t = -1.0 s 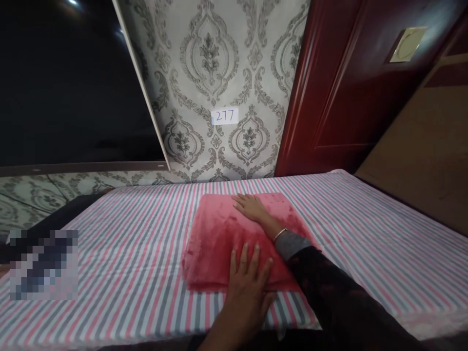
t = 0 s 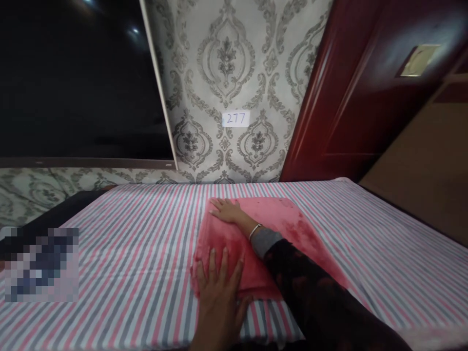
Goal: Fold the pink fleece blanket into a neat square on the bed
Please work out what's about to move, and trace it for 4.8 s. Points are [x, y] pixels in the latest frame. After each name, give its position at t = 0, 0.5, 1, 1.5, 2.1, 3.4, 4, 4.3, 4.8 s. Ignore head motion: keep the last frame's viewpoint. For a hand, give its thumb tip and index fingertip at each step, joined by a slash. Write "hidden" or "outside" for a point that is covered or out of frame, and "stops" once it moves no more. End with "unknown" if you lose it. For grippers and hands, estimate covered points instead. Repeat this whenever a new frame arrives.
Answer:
left hand: [240, 291]/[242, 259] [240, 283]/[241, 257] [260, 260]/[264, 244] [295, 220]/[291, 207] [287, 200]/[282, 196] [256, 204]/[256, 199] [235, 253]/[243, 235] [232, 251]/[237, 238] [272, 292]/[281, 266]
right hand: [209, 211]/[210, 200] [221, 227]/[218, 209] [277, 273]/[272, 246] [273, 277]/[271, 248] [275, 276]/[272, 248] [261, 285]/[255, 258] [260, 285]/[256, 257] [294, 288]/[281, 264] [327, 266]/[327, 246]

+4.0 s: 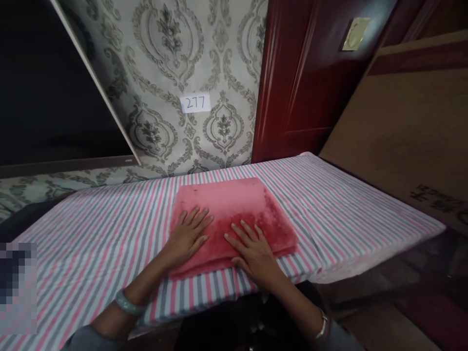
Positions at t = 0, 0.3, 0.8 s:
left hand: [206, 236]/[213, 219] [201, 236]/[208, 223] [240, 262]/[246, 239]
right hand: [229, 258]/[224, 236] [255, 254]/[244, 237] [282, 230]/[286, 214]

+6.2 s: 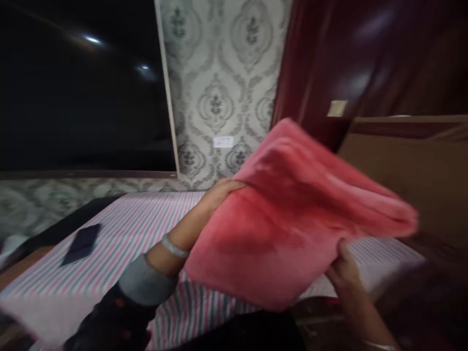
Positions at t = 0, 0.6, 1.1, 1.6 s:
folded pink fleece blanket: [291, 214] [286, 256] outside hidden
left hand: [247, 196]/[253, 190] [262, 214]/[265, 216] outside outside
right hand: [333, 236]/[317, 231] [364, 264]/[348, 260] unknown

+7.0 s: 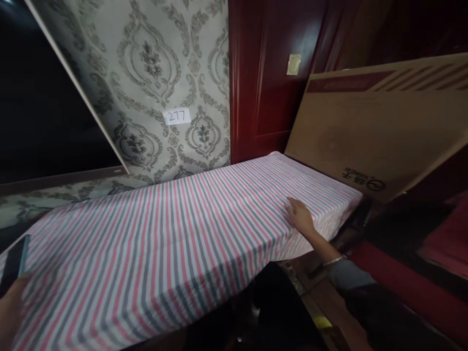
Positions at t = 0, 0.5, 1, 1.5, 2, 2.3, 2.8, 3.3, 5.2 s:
black smartphone: hidden hidden [58, 248] [197, 196] [212, 188] [213, 189] [215, 190] [214, 191] [218, 193]
right hand: [286, 206]/[286, 198] [301, 207]/[302, 199] [281, 201]/[280, 194] [215, 193]/[209, 197] [219, 182]/[211, 182] [220, 184]/[210, 184] [223, 179]/[214, 183] [222, 180]/[212, 185] unknown

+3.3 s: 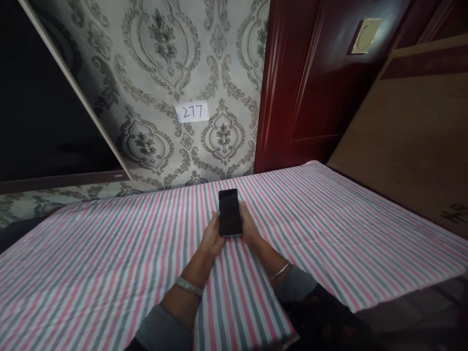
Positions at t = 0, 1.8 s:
left hand: [216, 209]/[227, 209] [226, 212]/[243, 216]

